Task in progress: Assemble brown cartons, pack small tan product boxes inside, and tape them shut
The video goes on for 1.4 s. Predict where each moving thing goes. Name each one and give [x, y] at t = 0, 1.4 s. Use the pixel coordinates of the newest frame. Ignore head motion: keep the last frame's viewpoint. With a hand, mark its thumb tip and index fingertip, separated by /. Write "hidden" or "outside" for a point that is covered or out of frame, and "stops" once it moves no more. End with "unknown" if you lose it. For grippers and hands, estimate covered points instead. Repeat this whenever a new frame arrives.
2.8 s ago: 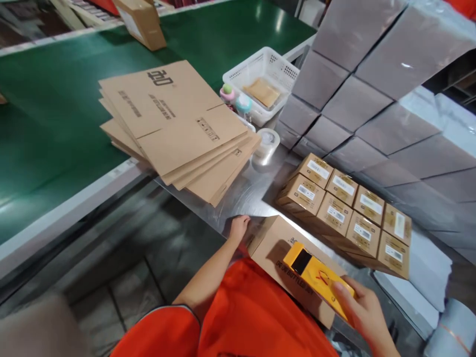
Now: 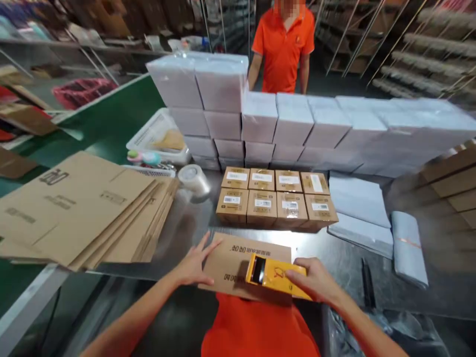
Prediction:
yellow tape dispenser: [277, 276] [314, 284]
left hand: [209, 285]/[219, 241] [233, 259]/[213, 244]
right hand: [285, 272]/[295, 282] [311, 277]/[320, 284]

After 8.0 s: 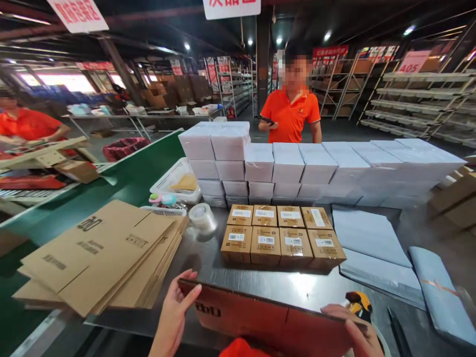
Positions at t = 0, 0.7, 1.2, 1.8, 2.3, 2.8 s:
brown printed carton: [271, 322] [259, 313] [264, 318] [258, 323] [258, 326] [253, 317]
left hand: [198, 279]/[191, 270] [201, 290]/[190, 281] [203, 312]/[209, 288] [233, 312]/[209, 266] outside/[228, 302] [221, 298]/[224, 272]
right hand: [344, 316]/[327, 317] [338, 293]/[334, 280] [319, 276]/[303, 262] [290, 296]/[310, 269] [296, 329]/[301, 307] [295, 310]/[295, 295]

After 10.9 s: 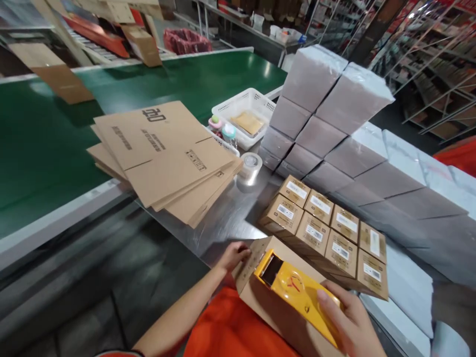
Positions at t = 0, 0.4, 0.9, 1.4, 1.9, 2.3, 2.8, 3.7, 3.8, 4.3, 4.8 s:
yellow tape dispenser: [297, 292] [294, 294] [298, 295] [297, 293] [310, 299] outside outside outside outside outside outside
brown printed carton: [281, 302] [282, 305] [289, 310] [290, 309] [291, 309] [291, 307] [285, 306] [283, 302] [283, 300] [275, 299] [250, 279]
right hand: [315, 286]/[318, 308] [317, 290]/[319, 311] [322, 296]/[320, 309] [323, 295]/[321, 312] [324, 298]/[328, 324] outside outside outside outside [345, 337]/[343, 344] [308, 338]/[306, 333]

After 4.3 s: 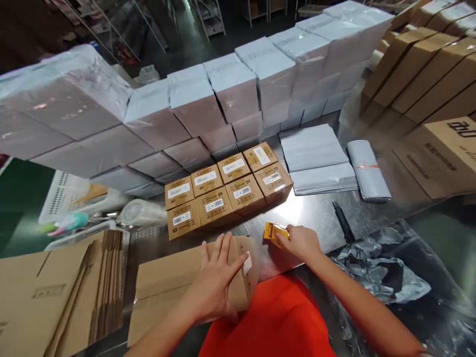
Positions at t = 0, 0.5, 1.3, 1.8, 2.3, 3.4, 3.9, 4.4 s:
yellow tape dispenser: [278, 236] [248, 256] [306, 233] [306, 233] [306, 233] hidden hidden hidden
brown printed carton: [193, 290] [191, 289] [195, 295] [205, 295] [239, 262] [200, 248] [200, 248] hidden
small tan product box: [183, 221] [183, 221] [183, 221] [183, 221] [183, 221] [164, 259] [159, 255] hidden
small tan product box: [178, 192] [178, 192] [178, 192] [178, 192] [178, 192] [180, 191] [114, 222] [230, 264]
left hand: [232, 323]/[247, 256] [157, 271]/[158, 272] [134, 305]/[139, 291] outside/[143, 312] [154, 255]/[171, 252] [171, 276]/[161, 242] [168, 270]/[155, 238] unknown
right hand: [275, 237]/[284, 238] [250, 271]/[255, 266] [239, 247]/[233, 260] [240, 247]/[241, 242] [265, 232]/[273, 225] [181, 208]/[167, 181] [126, 241]/[86, 208] [239, 312]/[200, 241]

